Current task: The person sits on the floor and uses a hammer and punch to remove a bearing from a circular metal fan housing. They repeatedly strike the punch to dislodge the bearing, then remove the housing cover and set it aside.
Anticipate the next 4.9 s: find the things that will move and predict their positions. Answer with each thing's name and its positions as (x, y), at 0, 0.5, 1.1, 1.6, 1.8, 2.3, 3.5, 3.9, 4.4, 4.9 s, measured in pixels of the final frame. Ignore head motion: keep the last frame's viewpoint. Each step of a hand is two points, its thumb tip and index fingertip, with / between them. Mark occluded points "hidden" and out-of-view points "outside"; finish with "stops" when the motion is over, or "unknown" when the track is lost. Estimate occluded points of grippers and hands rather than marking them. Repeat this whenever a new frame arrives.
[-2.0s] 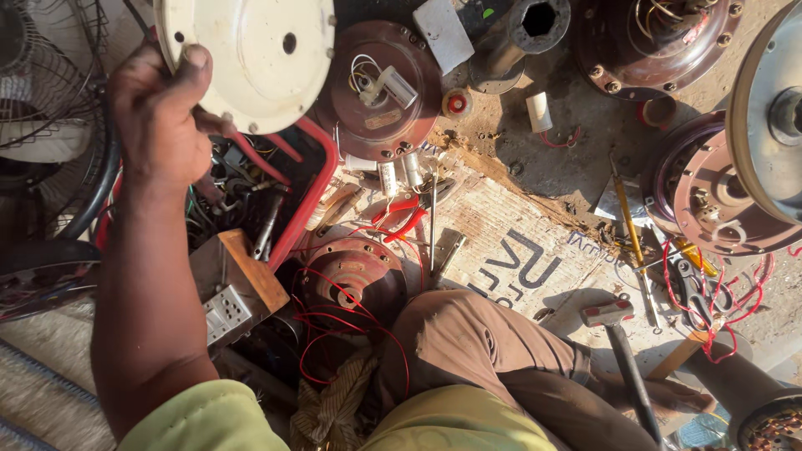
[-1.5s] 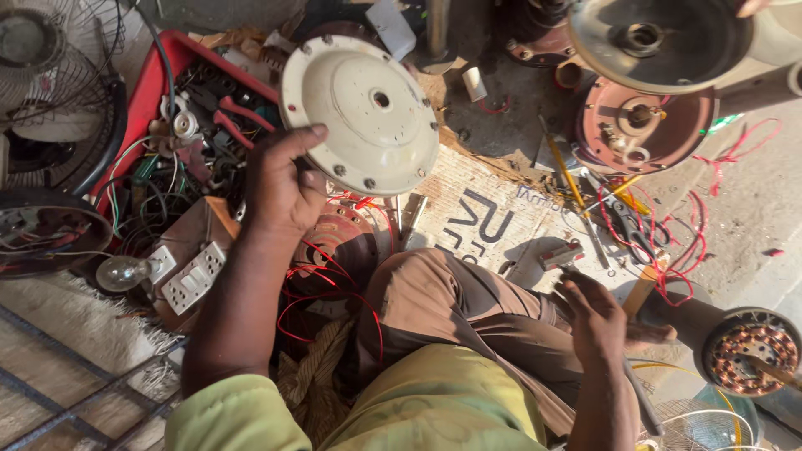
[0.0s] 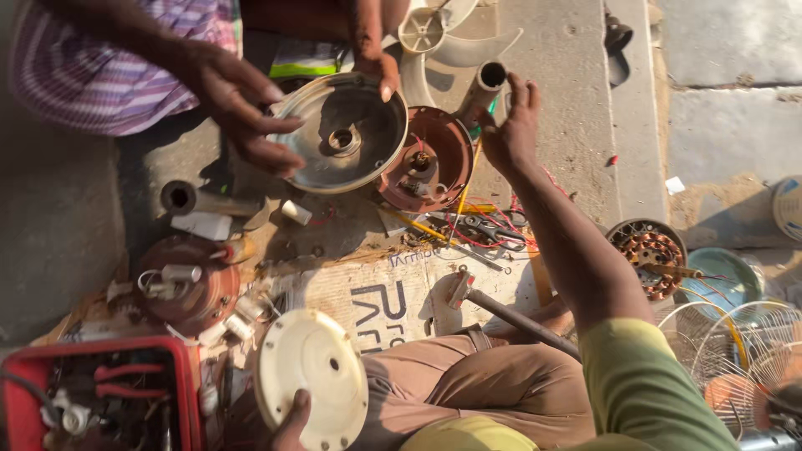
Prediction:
cream fan housing cover with pink inner ring: (312, 380) (224, 385) (264, 426) (286, 326) (305, 294) (319, 221) (350, 223) stops
hammer: (514, 319) (514, 319) (514, 319) (514, 319) (514, 319) (514, 319) (514, 319) (514, 319) (504, 302) (501, 303)
metal punch: (318, 317) (318, 317) (318, 317) (318, 317) (318, 317) (318, 317) (318, 317) (318, 317) (329, 303) (271, 261)
short steel pipe: (480, 95) (593, 88) (390, 237) (342, 239) hidden hidden hidden hidden hidden hidden
left hand: (322, 347)/(314, 330) (249, 421)/(236, 417) outside/(254, 449) (233, 365)/(244, 327) (252, 328)/(262, 298) (261, 231)/(273, 210) (287, 248)/(282, 239) (226, 322)/(230, 325) (334, 297)/(325, 302) (274, 259)/(267, 250)
right hand: (501, 114)/(522, 83) (621, 117)/(624, 110) (398, 253)/(402, 238) (357, 265)/(343, 247) (377, 246)/(372, 230) (387, 179)/(383, 175) (438, 214)/(434, 203) (507, 279)/(512, 275) (498, 295)/(506, 289) (491, 304)/(503, 292)

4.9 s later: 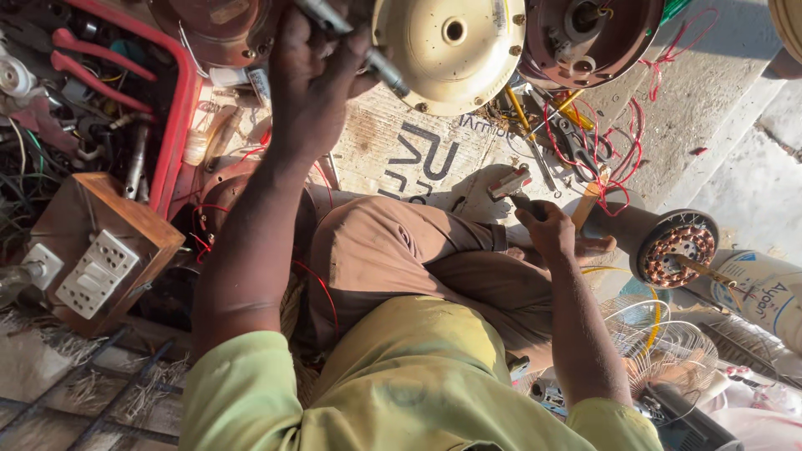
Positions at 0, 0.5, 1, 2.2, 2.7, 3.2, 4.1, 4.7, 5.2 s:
cream fan housing cover with pink inner ring: (449, 44) (449, 44) (449, 44) (449, 44) (449, 44) (449, 44) (420, 43) (351, 245) (367, 235)
hammer: (531, 215) (533, 212) (534, 209) (715, 215) (549, 125) (513, 218) (478, 281) stops
metal punch: (353, 43) hidden hidden (459, 22) (463, 40) outside (346, 178) stops
short steel pipe: hidden hidden hidden hidden hidden hidden hidden (438, 74) (531, 16)
left hand: (357, 43)/(346, 26) (457, 18)/(446, 10) unknown
right hand: (519, 212)/(533, 206) (520, 211)/(533, 205) (516, 218)/(532, 199) (560, 131)/(586, 79) (532, 119)/(574, 53) (497, 186)/(516, 140) (462, 87)/(463, 57) (431, 113)/(487, 35) (514, 52)/outside

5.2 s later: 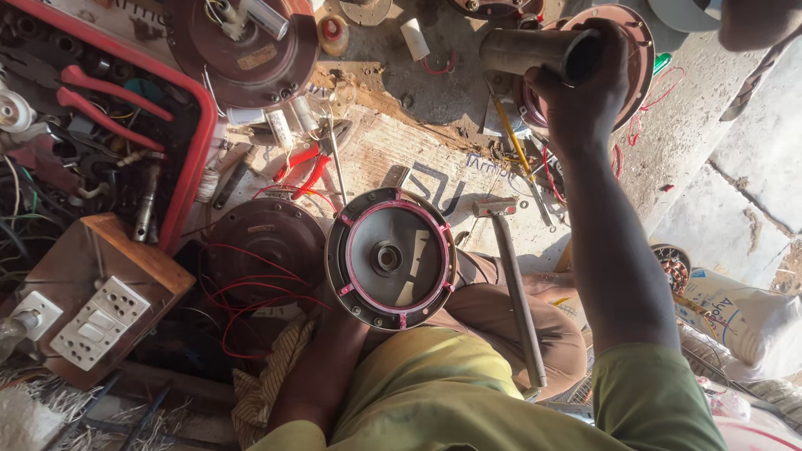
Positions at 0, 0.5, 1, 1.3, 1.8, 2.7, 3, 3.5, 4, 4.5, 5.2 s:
cream fan housing cover with pink inner ring: (390, 258) (392, 268) (409, 229) (412, 235) (465, 98) (462, 78) stops
hammer: (515, 288) (515, 288) (515, 288) (515, 288) (515, 288) (515, 280) (509, 275) (509, 275) (509, 275) (510, 266) (519, 274)
metal punch: (391, 198) (391, 198) (386, 202) (383, 205) (379, 208) (380, 180) (366, 161) (299, 172) (320, 154) hidden hidden
short steel pipe: (539, 54) (442, 117) (452, 98) (459, 86) hidden hidden hidden hidden hidden hidden hidden
left hand: (364, 221)/(386, 216) (370, 209)/(391, 208) (380, 206)/(396, 208) (379, 194)/(405, 194) (363, 206)/(377, 203) (383, 199)/(358, 185) (368, 180)/(348, 172) (330, 187)/(311, 188) (334, 147)/(326, 160) (404, 164)/(370, 141) (412, 187)/(392, 175)
right hand: (524, 84)/(572, 36) (432, 141)/(456, 85) (477, 203)/(468, 196) (453, 240)/(448, 225) (486, 131)/(506, 99) (513, 185)/(507, 179) (537, 246)/(535, 246) (536, 244)/(536, 241) (515, 242)/(514, 241) (481, 238)/(491, 221) (485, 239)/(486, 217)

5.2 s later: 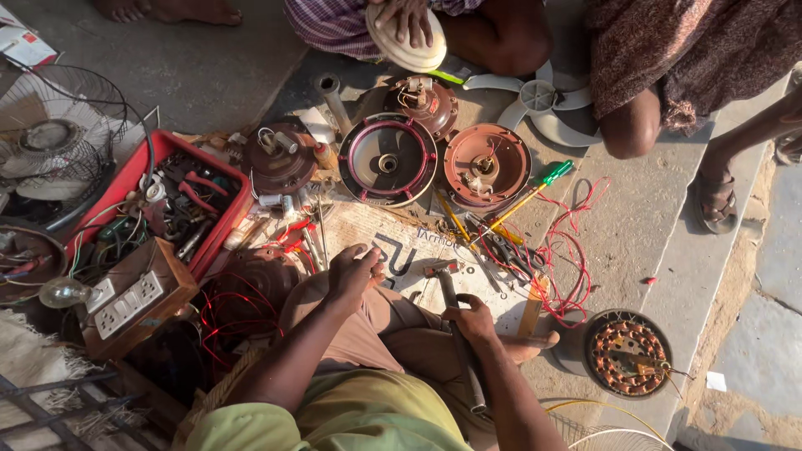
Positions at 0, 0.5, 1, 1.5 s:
hammer: (460, 332) (488, 328) (462, 320) (470, 324)
cream fan cover with bare metal interior: (406, 34) (406, 34) (406, 34) (339, 36)
left hand: (375, 248)/(367, 242) (327, 217)/(320, 208) (344, 117)/(340, 111) (349, 33)/(342, 15)
right hand: (446, 310)/(455, 295) (508, 337)/(503, 323) (507, 364)/(500, 360) (480, 376)/(489, 375)

